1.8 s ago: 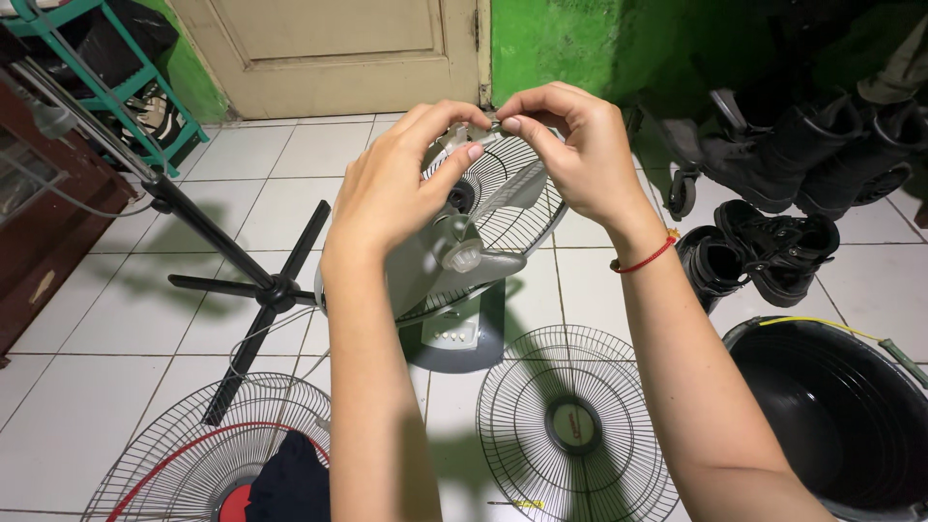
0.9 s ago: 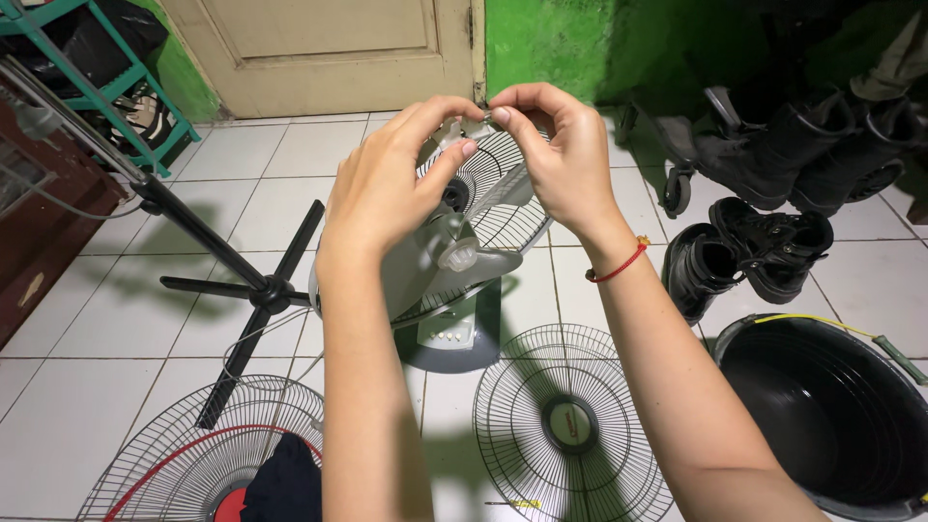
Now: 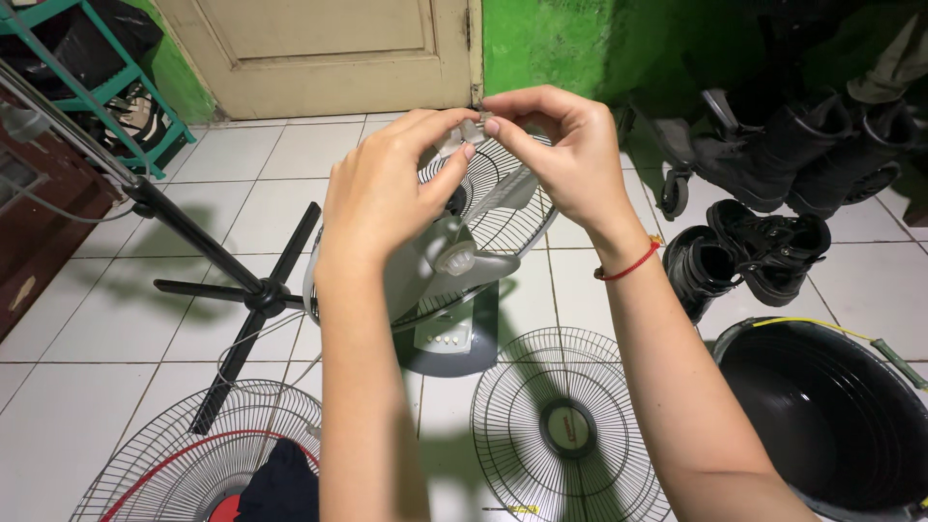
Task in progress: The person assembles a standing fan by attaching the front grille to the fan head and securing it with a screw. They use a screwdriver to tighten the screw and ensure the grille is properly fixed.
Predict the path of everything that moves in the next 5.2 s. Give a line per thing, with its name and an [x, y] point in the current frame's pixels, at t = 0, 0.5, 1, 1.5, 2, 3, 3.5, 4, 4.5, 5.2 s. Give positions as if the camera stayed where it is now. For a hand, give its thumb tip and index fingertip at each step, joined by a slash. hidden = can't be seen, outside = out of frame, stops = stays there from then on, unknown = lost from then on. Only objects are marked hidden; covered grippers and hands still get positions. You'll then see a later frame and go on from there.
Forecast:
black wire fan grille with white logo hub: [567, 428] [567, 428] [567, 428] [567, 428] [567, 428] [565, 425] [592, 340] [580, 298] [549, 254] [458, 277]
left hand: [471, 152]/[468, 121] [472, 150]/[469, 116] [477, 142]/[474, 100] [473, 138]/[468, 114] [477, 146]/[460, 124] [474, 136]/[451, 115] [477, 128]/[457, 112] [476, 125]/[463, 91] [473, 126]/[460, 99] [480, 125]/[462, 102]
right hand: [493, 128]/[488, 104] [492, 128]/[497, 94] [491, 118]/[513, 96] [524, 126]/[544, 84] [521, 152]/[550, 92] outside/[545, 503] [683, 280]/[659, 295] [687, 236]/[692, 202] [677, 224]/[681, 205] [529, 348]/[501, 328]

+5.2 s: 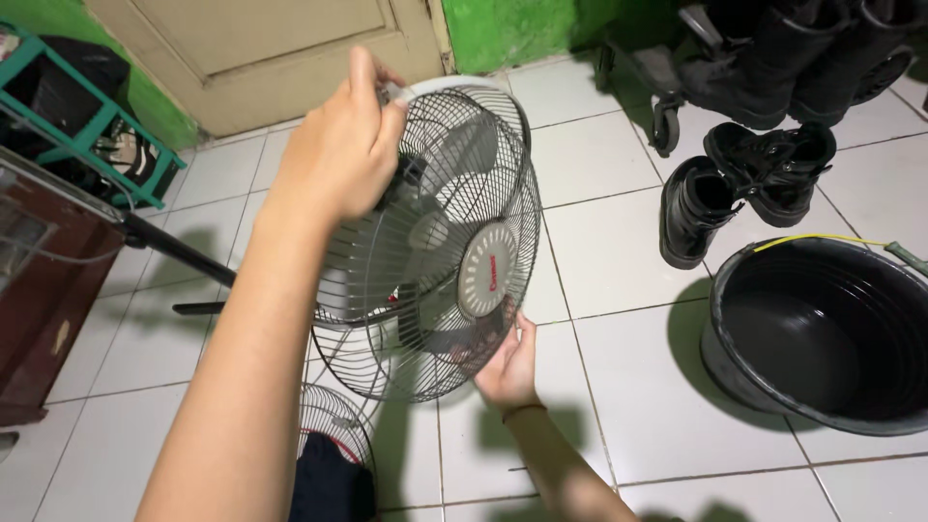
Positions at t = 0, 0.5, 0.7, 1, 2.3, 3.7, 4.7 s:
black wire fan grille with white logo hub: [435, 254] [418, 238] [418, 243] [460, 225] [439, 219] [431, 214] [432, 211]
left hand: [398, 95]/[378, 75] [397, 99]/[380, 80] [400, 100]/[383, 81] [399, 101]/[385, 77] [446, 136]/[382, 69] [441, 146]/[382, 81] [428, 145]/[377, 85]
right hand: [521, 312]/[492, 297] [453, 307]/[493, 281] [446, 311]/[479, 284] [474, 288]/[468, 279] [436, 304]/[507, 266] [473, 273]/[488, 252] [468, 276]/[528, 214]

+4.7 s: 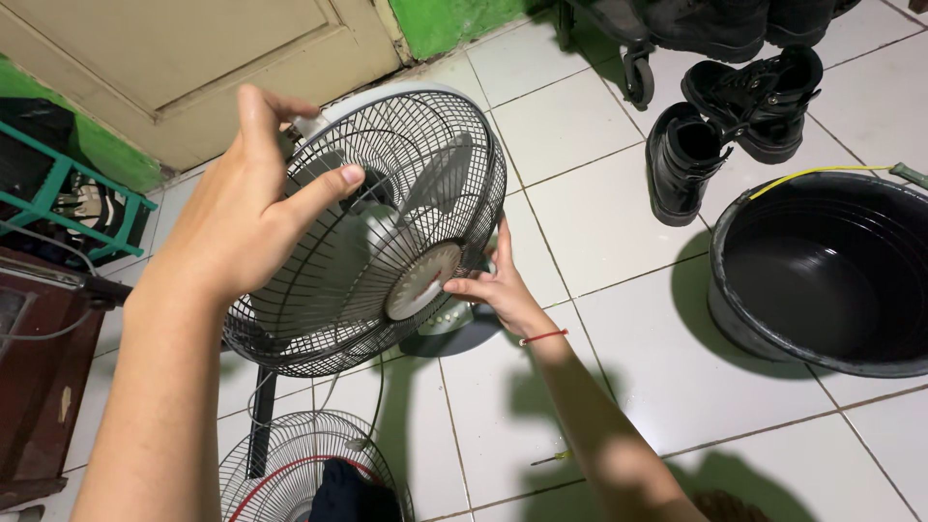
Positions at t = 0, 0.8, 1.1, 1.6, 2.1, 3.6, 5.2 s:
left hand: [357, 171]/[290, 114] [359, 181]/[291, 112] [356, 180]/[293, 112] [353, 180]/[297, 111] [355, 178]/[295, 112] [353, 173]/[319, 121] unknown
right hand: [449, 287]/[504, 209] [454, 287]/[502, 211] [454, 286]/[501, 213] [453, 284]/[497, 210] [449, 287]/[464, 249] [436, 315]/[445, 279] [477, 279]/[453, 275]

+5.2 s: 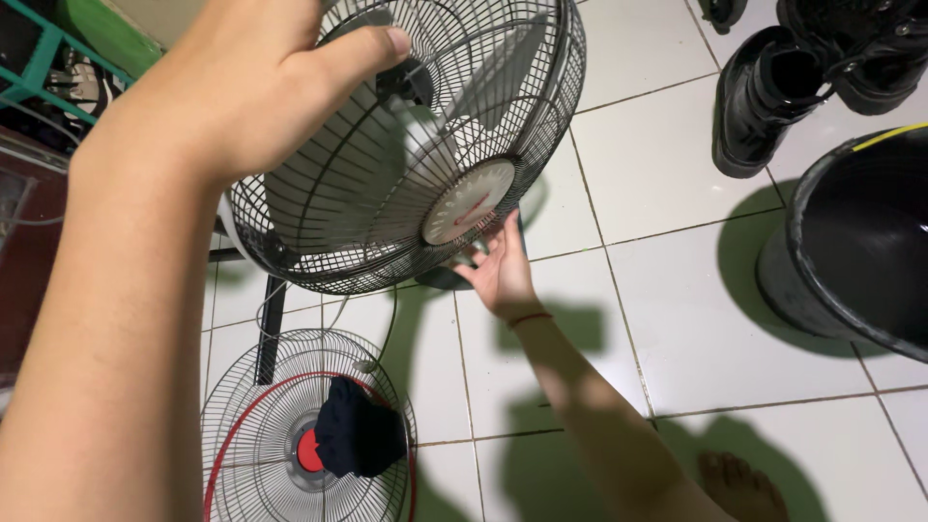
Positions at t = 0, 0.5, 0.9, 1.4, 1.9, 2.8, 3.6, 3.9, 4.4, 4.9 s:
black wire fan grille with white logo hub: [418, 145] [411, 140] [414, 141] [409, 140] [406, 139] [416, 130] [424, 126] [411, 137] [426, 136] [416, 151]
right hand: [508, 215]/[480, 208] [513, 206]/[487, 200] [520, 198]/[487, 192] [519, 199]/[485, 187] [519, 201]/[487, 192] [543, 176]/[496, 171] [592, 112]/[593, 80] [565, 18]/outside [560, 68]/[591, 5] outside

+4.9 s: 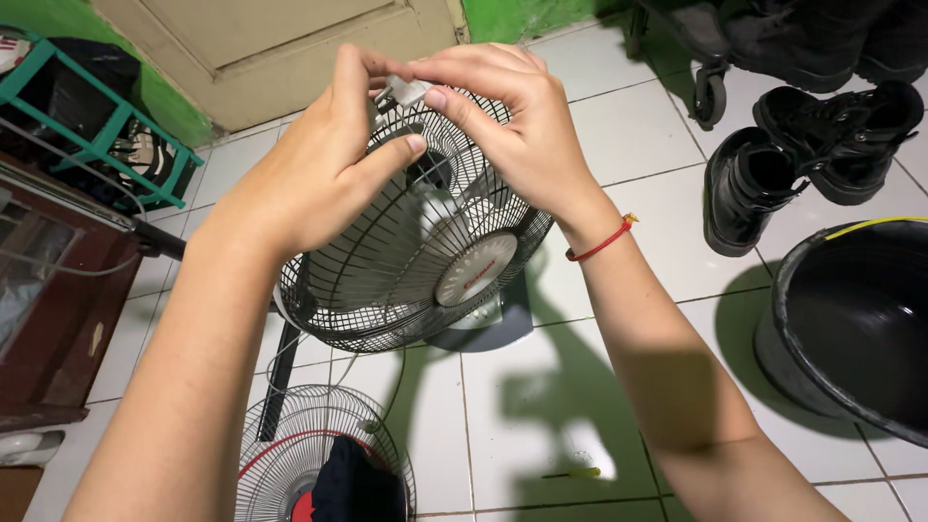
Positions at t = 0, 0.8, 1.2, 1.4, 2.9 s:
left hand: [418, 143]/[381, 77] [423, 154]/[376, 34] [443, 156]/[386, 14] [441, 156]/outside [442, 160]/[423, 64]
right hand: [432, 100]/[414, 74] [423, 110]/[403, 86] [423, 110]/[405, 90] [423, 109]/[397, 85] [584, 140]/[570, 113]

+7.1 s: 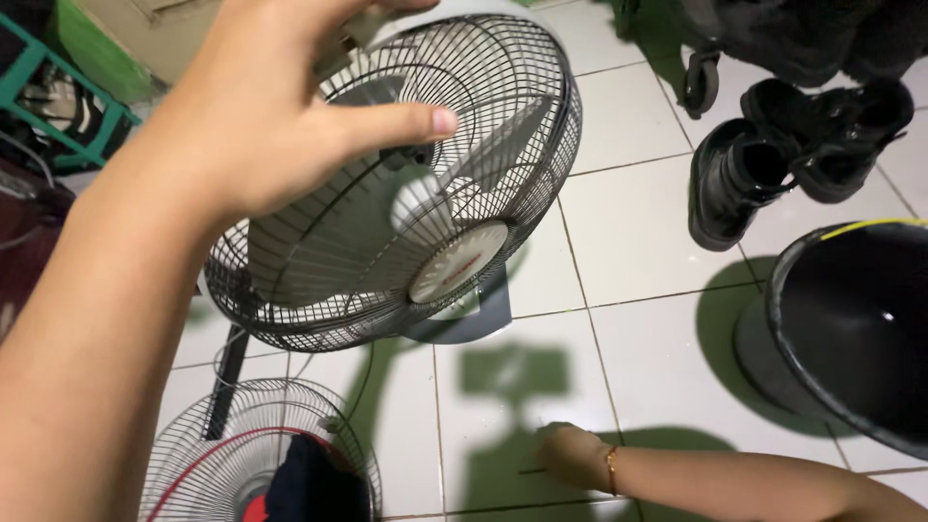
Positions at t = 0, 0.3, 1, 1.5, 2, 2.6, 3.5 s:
black wire fan grille with white logo hub: [406, 196] [406, 189] [406, 174] [377, 195] [386, 178] [394, 178] [404, 173]
small yellow-handled screwdriver: [542, 470] [534, 414] [618, 89] outside outside outside outside
right hand: [557, 464]/[561, 461] [539, 416]/[550, 413] [612, 70]/[621, 89] outside outside outside outside

